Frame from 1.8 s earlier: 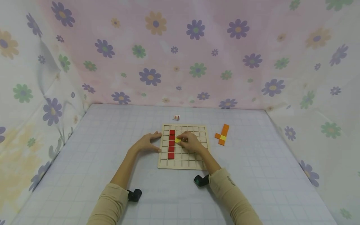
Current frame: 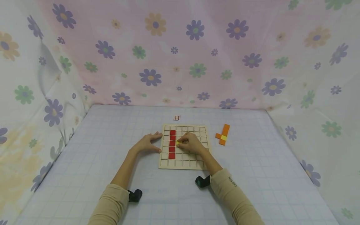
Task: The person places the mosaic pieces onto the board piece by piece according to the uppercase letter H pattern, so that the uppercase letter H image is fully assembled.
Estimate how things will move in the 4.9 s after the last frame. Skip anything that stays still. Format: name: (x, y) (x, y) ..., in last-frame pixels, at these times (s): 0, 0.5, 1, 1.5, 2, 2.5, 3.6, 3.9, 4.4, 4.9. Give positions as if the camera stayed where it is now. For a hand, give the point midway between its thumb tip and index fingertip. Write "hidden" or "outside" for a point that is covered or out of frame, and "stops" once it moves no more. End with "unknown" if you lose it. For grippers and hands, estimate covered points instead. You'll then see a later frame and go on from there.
yellow square tile: (224, 137) (224, 137) (223, 137) (223, 137) (224, 138) (225, 138) (196, 138) (189, 140) (186, 143) (185, 143)
right hand: (181, 144) (198, 139) (227, 137) (226, 137) (227, 137) (229, 137) (200, 138) (193, 141) (189, 145) (188, 144)

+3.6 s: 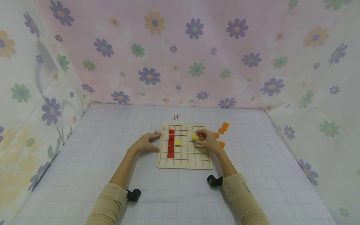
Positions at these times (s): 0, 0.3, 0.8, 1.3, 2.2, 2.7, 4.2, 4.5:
yellow square tile: (195, 137) (188, 139) (185, 143) stops
orange square tile: (217, 135) (217, 135) (217, 135) (217, 135) (217, 135) hidden (211, 131) (200, 131)
right hand: (199, 138) (192, 141) (188, 144) (187, 143) (187, 143) (204, 136) (215, 132) (205, 133)

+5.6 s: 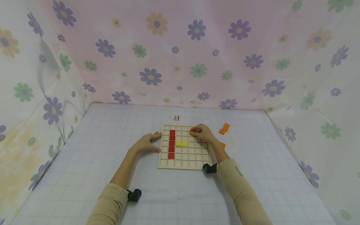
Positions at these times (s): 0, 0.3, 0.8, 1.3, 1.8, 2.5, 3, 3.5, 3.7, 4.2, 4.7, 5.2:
orange square tile: (223, 146) (223, 146) (223, 146) (223, 146) (223, 146) (222, 145) (212, 139) (198, 135) (194, 136) (192, 138) stops
right hand: (195, 132) (194, 133) (195, 132) (209, 134) (227, 141) (227, 146) (217, 140) (202, 136) (198, 137) (196, 138) (196, 139) (203, 135)

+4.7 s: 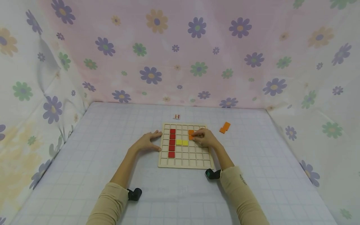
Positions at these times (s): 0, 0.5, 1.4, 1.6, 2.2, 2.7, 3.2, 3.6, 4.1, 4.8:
orange square tile: (223, 131) (223, 131) (222, 131) (222, 130) (221, 133) (220, 134) (211, 135) (203, 137) (196, 140) (193, 143)
right hand: (196, 138) (204, 134) (228, 132) (228, 132) (225, 133) (225, 134) (216, 135) (208, 137) (199, 141) (197, 143)

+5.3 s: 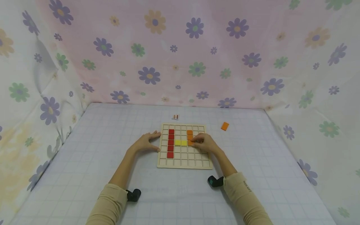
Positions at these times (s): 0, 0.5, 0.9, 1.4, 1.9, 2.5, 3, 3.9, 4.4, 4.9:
orange square tile: (224, 128) (224, 128) (224, 128) (224, 128) (223, 127) (223, 127) (223, 127) (218, 128) (216, 129) (206, 136)
right hand: (195, 144) (195, 143) (208, 134) (228, 130) (228, 130) (227, 130) (226, 129) (225, 128) (221, 130) (211, 137)

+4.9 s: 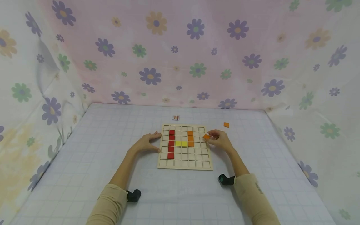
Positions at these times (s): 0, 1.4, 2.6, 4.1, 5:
orange square tile: (206, 137) (193, 150) stops
right hand: (211, 138) (196, 151) (196, 151) (228, 125) (227, 129)

